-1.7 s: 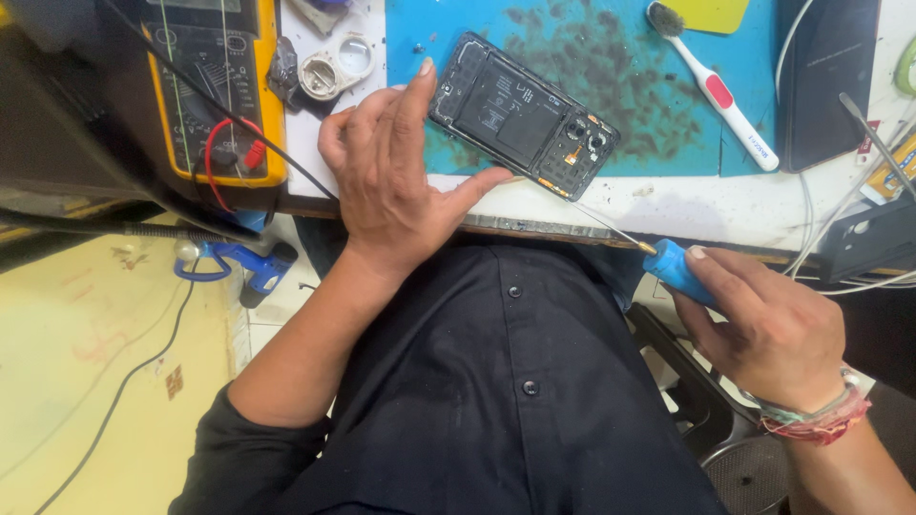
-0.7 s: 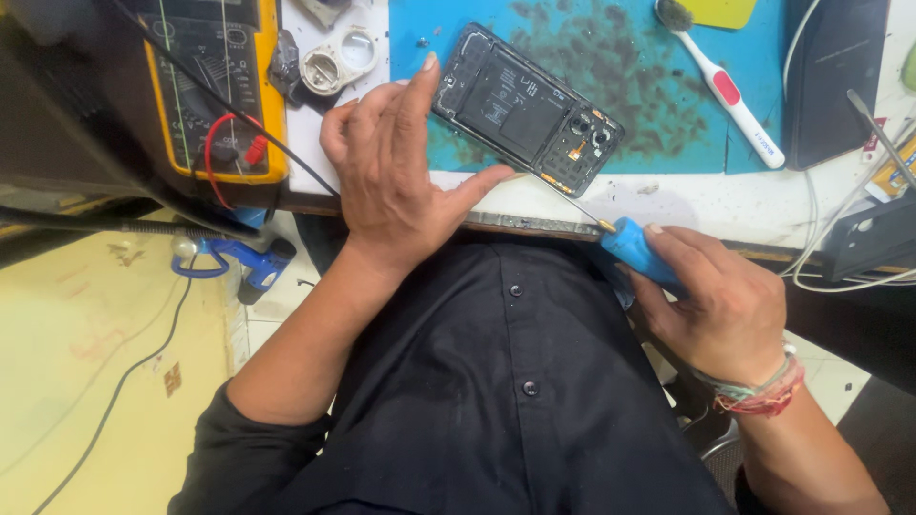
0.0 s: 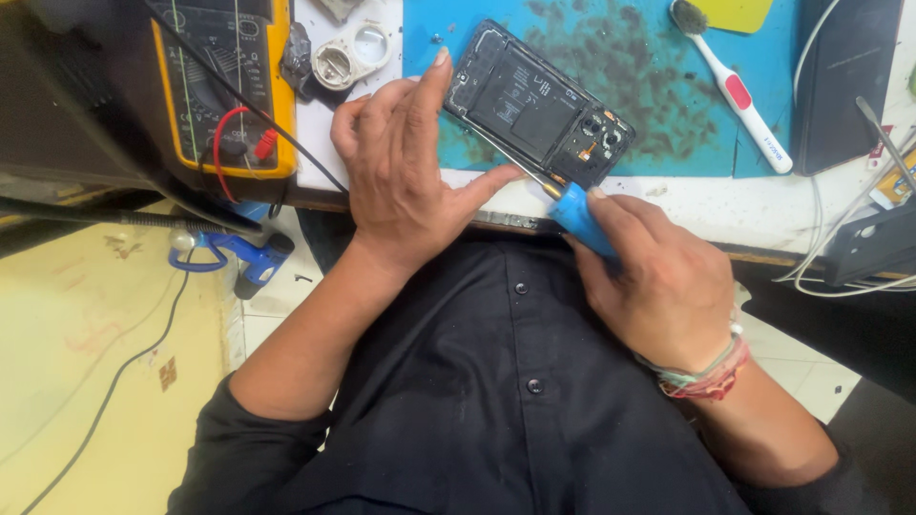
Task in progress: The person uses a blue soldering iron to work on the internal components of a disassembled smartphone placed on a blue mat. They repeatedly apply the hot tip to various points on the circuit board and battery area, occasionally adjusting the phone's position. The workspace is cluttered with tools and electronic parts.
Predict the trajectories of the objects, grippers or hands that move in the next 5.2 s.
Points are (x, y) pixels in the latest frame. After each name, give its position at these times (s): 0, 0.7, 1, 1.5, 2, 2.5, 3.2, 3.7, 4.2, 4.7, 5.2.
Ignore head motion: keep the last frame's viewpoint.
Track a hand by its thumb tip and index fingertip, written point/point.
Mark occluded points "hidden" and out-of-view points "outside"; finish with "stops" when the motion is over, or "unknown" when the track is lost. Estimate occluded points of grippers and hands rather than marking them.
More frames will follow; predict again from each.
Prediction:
disassembled black smartphone: (540, 109) (533, 115) (540, 113) (523, 110) (499, 111) (556, 95) (577, 59) (569, 60) (570, 78) (587, 86) (595, 98)
blue soldering iron: (582, 219) (732, 96) (725, 140) (722, 128) (718, 116) hidden hidden hidden hidden hidden hidden
tool drawer: hidden hidden hidden hidden hidden hidden hidden hidden hidden (676, 272) (733, 310)
left hand: (517, 175)/(435, 61) (507, 193)/(410, 70) (491, 158)/(402, 26) (516, 136)/(537, 11) (488, 119)/(504, 80) (558, 197)/(569, 158) (405, 129)/(409, 109) (570, 136)/(557, 5) (570, 136)/(583, 9) (593, 141)/(580, 19) (588, 143)/(580, 40)
right hand: (578, 245)/(593, 196) (608, 158)/(695, 84) (545, 196)/(611, 102) (598, 137)/(591, 103) (697, 115)/(742, 69) unknown

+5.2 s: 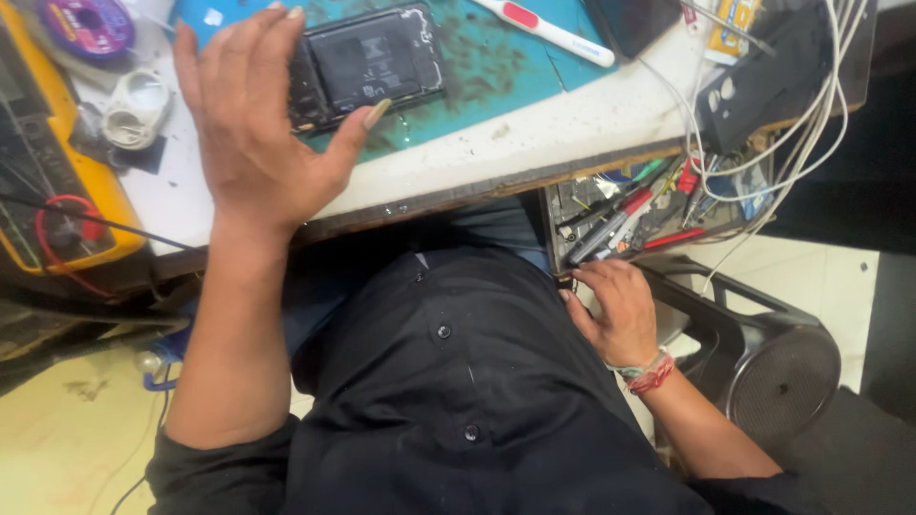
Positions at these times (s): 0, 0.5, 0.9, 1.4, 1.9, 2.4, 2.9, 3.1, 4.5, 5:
tool drawer: (637, 217) (627, 204) (607, 181) (585, 181) hidden hidden hidden hidden hidden hidden
left hand: (366, 117)/(290, 29) (367, 120)/(288, 26) (364, 118)/(292, 23) (367, 117)/(302, 19) (367, 120)/(302, 24) (363, 122)/(297, 28) (271, 119)/(249, 100) (272, 140)/(236, 116) (298, 161)/(276, 140) (296, 160)/(279, 131)
right hand: (566, 293)/(577, 272) (557, 256)/(570, 242) (554, 217)/(564, 202) (555, 197)/(564, 183) outside outside outside outside unknown

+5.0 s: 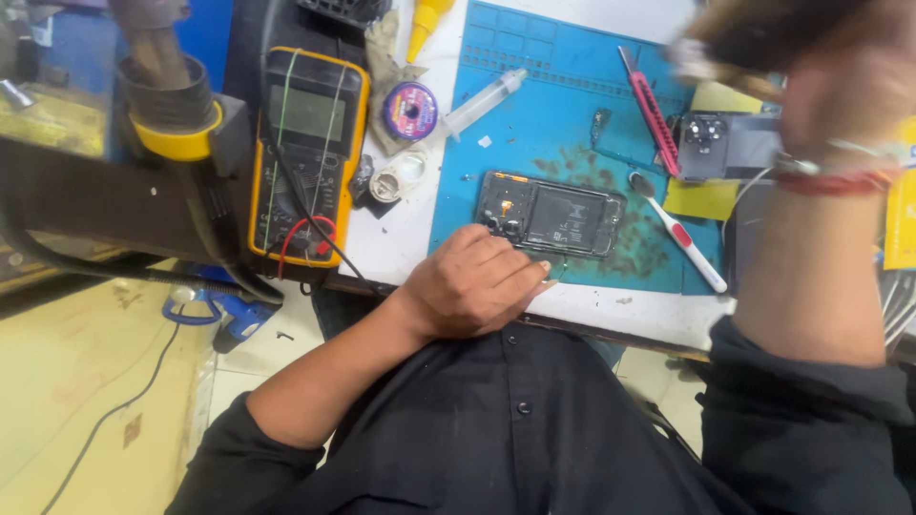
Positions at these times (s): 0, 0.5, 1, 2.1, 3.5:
wooden stand with black top: (766, 36) (562, 24) stops
left hand: (537, 284)/(543, 265) (556, 264)/(561, 233) (561, 281)/(552, 203) (547, 266)/(523, 189) (550, 262)/(520, 171)
right hand: (717, 42)/(733, 34) (629, 43)/(653, 34) (567, 312)/(626, 246) outside (630, 323)/(642, 321)

